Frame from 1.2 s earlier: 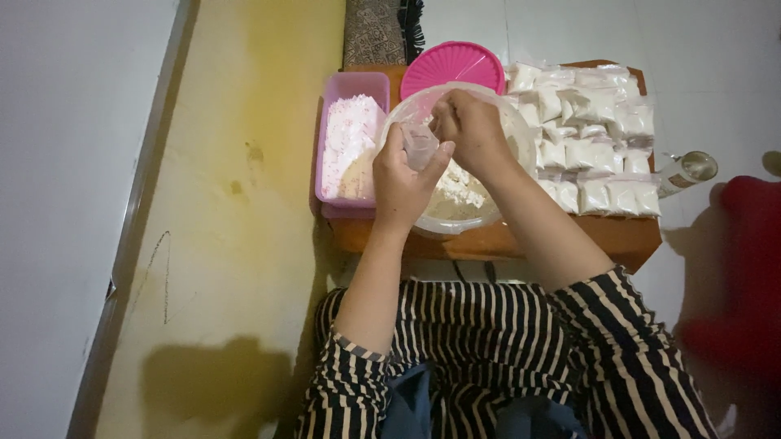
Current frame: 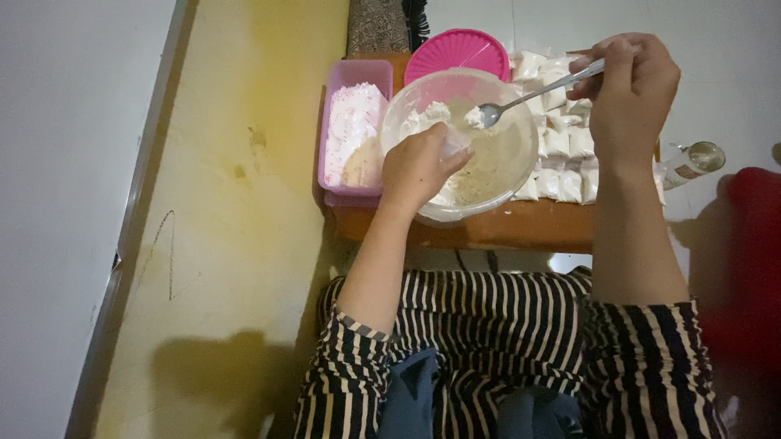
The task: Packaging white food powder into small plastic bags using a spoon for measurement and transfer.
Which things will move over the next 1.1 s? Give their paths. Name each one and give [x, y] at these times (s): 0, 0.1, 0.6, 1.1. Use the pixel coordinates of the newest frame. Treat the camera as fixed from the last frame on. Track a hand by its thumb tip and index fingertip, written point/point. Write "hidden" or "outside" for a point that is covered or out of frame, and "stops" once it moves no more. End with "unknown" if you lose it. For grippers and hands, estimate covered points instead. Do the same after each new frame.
long metal spoon: [537, 93] [534, 95] [495, 118] [505, 88]
small clear plastic bag: [454, 143] [455, 143] [449, 142] [429, 130]
left hand: [465, 157]/[443, 152] [468, 155]/[443, 150] [474, 148]/[443, 146] [458, 133]/[436, 125]
right hand: [621, 38]/[601, 42] [615, 49]/[596, 49] [539, 89]/[533, 93] [559, 46]/[548, 51]

